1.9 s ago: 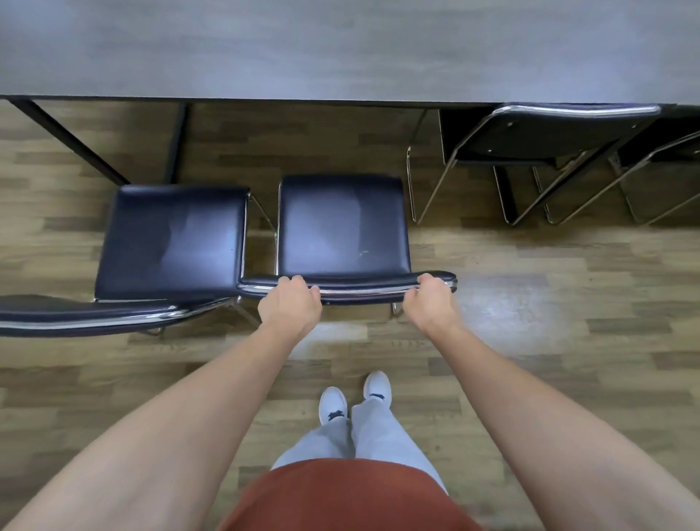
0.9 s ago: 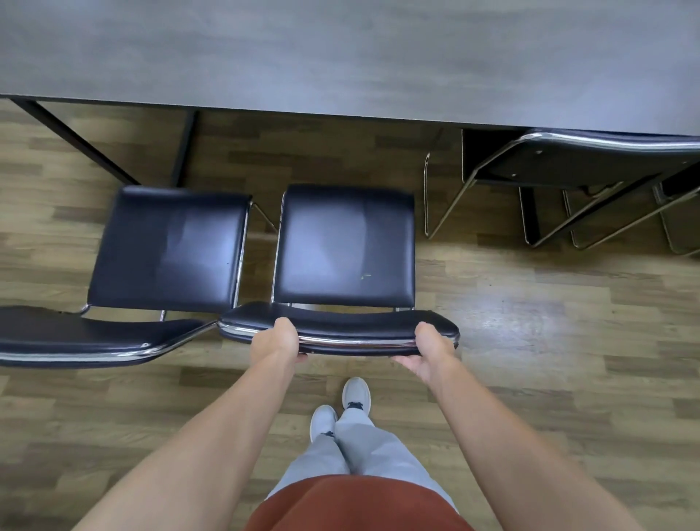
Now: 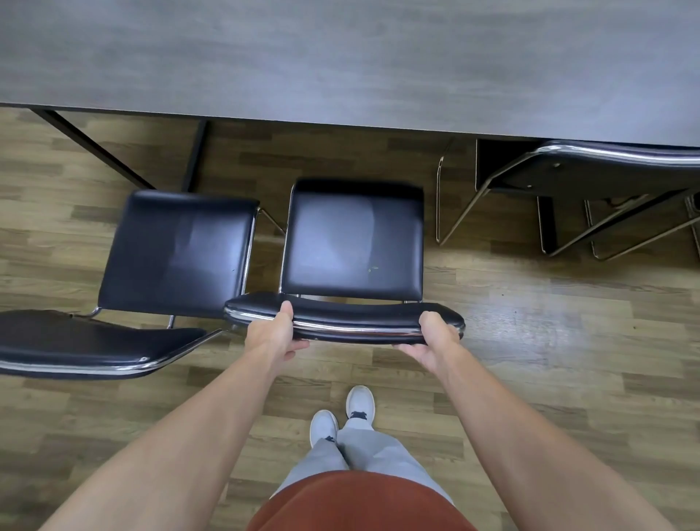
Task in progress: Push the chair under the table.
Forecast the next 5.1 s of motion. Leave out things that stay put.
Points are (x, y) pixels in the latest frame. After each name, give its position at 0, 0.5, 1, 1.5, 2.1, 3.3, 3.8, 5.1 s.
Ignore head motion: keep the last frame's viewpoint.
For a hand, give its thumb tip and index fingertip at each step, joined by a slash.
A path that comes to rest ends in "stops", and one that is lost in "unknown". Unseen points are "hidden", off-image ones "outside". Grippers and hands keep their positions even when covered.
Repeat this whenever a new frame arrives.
black chair with chrome frame: (351, 272) (353, 240) (352, 223) (352, 215) (358, 194) (362, 174) (357, 154) (355, 163)
left hand: (287, 304)/(281, 322) (291, 252)/(284, 277) (293, 207)/(287, 230) (295, 183)/(289, 209) (309, 138)/(300, 165) (316, 114)/(292, 126) (290, 116)/(277, 120) (84, 248)/(100, 233)
right hand: (416, 329)/(419, 320) (415, 278)/(418, 272) (411, 231)/(411, 229) (407, 207)/(409, 207) (415, 161)/(417, 164) (412, 139)/(422, 151) (379, 132)/(388, 131) (236, 282)/(262, 258)

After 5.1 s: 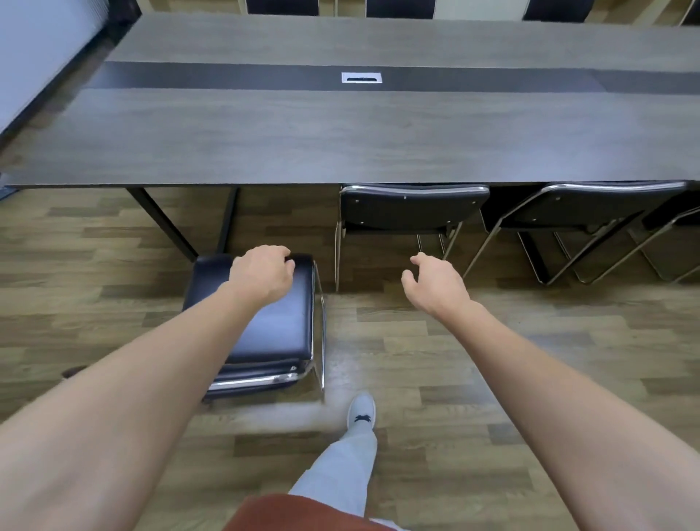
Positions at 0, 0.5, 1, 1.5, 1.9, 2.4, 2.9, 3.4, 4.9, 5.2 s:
black chair with chrome frame: (260, 328) (260, 328) (260, 328) (256, 328) (258, 329) (258, 337) (257, 327) (257, 305) (258, 261) (259, 256)
left hand: (287, 258)/(283, 252) (233, 321)/(232, 311) (132, 339)/(134, 332) (115, 365)/(112, 371) (111, 366)/(115, 391) (129, 366)/(133, 376) (140, 345)/(135, 358) (150, 309)/(146, 323) (172, 215)/(173, 228) (180, 205)/(181, 219)
right hand: (410, 269)/(415, 256) (351, 320)/(359, 308) (254, 344)/(265, 342) (210, 363)/(225, 361) (243, 369)/(284, 371) (247, 372)/(254, 371) (253, 351)/(257, 348) (257, 316)/(261, 314) (263, 227)/(267, 229) (267, 215)/(273, 219)

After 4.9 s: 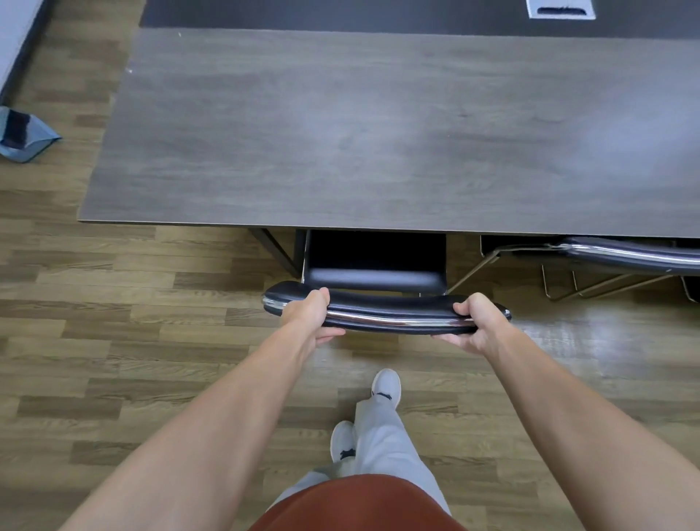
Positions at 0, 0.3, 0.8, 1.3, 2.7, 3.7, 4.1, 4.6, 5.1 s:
black chair with chrome frame: (377, 290) (384, 280) (390, 265) (390, 258) (391, 252) (383, 253) stops
left hand: (324, 295)/(317, 302) (330, 275)/(325, 286) (337, 243)/(334, 259) (338, 233)/(340, 241) (329, 227)/(308, 231) (334, 251)/(316, 248) (280, 313)/(269, 295) (205, 383)/(216, 344) (158, 519)/(181, 459)
right hand: (453, 315)/(449, 308) (458, 294)/(454, 289) (459, 257)/(459, 255) (456, 242)/(459, 242) (464, 242)/(483, 236) (508, 259)/(513, 239) (436, 346)/(449, 323) (423, 462)/(441, 424) outside

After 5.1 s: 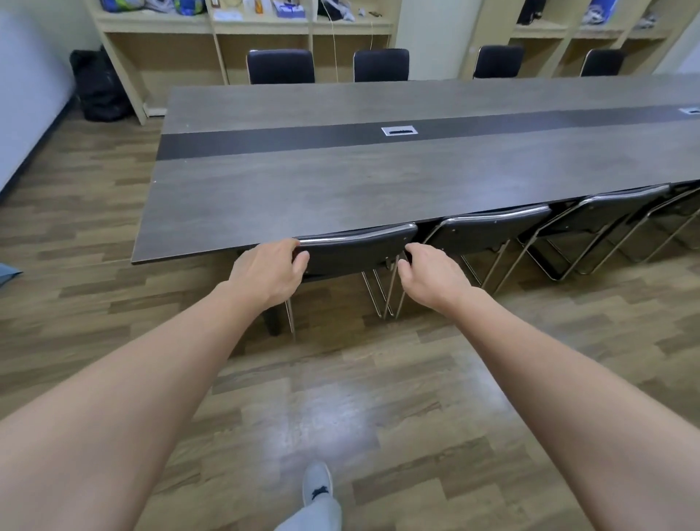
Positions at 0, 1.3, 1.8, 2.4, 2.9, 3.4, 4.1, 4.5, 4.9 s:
left hand: (302, 247)/(296, 253) (157, 285)/(163, 280) (149, 248)/(154, 247) (165, 201)/(173, 198) (135, 193)/(147, 194) (115, 203)/(133, 203) (15, 244)/(43, 243) (3, 203)/(30, 204) outside/(19, 178)
right hand: (406, 257)/(411, 261) (264, 296)/(282, 290) (242, 264)/(259, 260) (234, 217)/(245, 224) (190, 215)/(206, 221) (164, 240)/(191, 244) (60, 279)/(100, 276) (35, 239)/(75, 242) (14, 206)/(48, 213)

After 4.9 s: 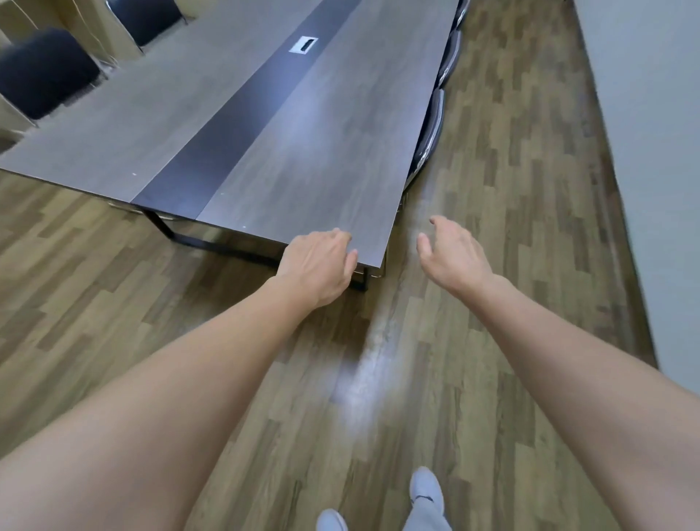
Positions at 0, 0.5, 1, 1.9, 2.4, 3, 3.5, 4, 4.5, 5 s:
left hand: (353, 245)/(341, 241) (324, 233)/(314, 228) (303, 185)/(298, 177) (214, 196)/(227, 186) (134, 241)/(155, 232) (56, 174)/(99, 158) outside/(47, 134) outside outside outside
right hand: (425, 233)/(435, 218) (407, 214)/(417, 205) (375, 179)/(388, 178) (280, 218)/(306, 211) (209, 275)/(251, 246) (92, 219)/(149, 207) outside/(43, 150) outside outside outside

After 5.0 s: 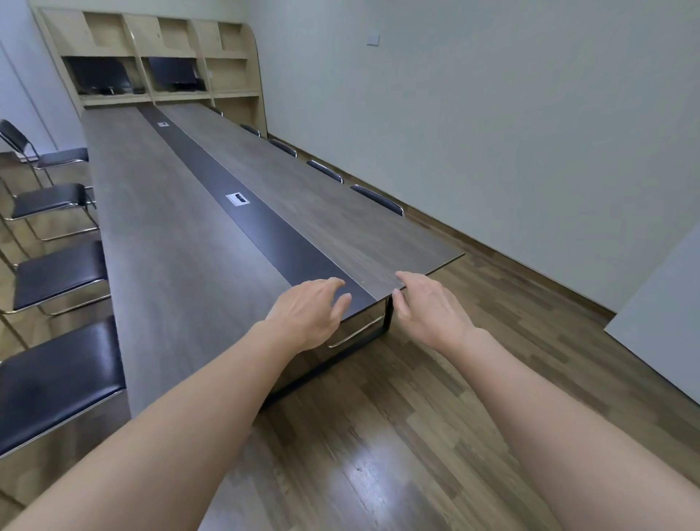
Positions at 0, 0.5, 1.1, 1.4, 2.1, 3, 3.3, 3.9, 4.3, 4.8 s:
left hand: (349, 293)/(341, 278) (273, 302)/(274, 287) (202, 378)/(210, 360) (110, 441)/(130, 409) outside outside outside outside outside outside
right hand: (399, 288)/(400, 283) (317, 300)/(324, 293) (243, 388)/(261, 378) (154, 449)/(186, 429) outside/(6, 429) outside outside outside outside outside

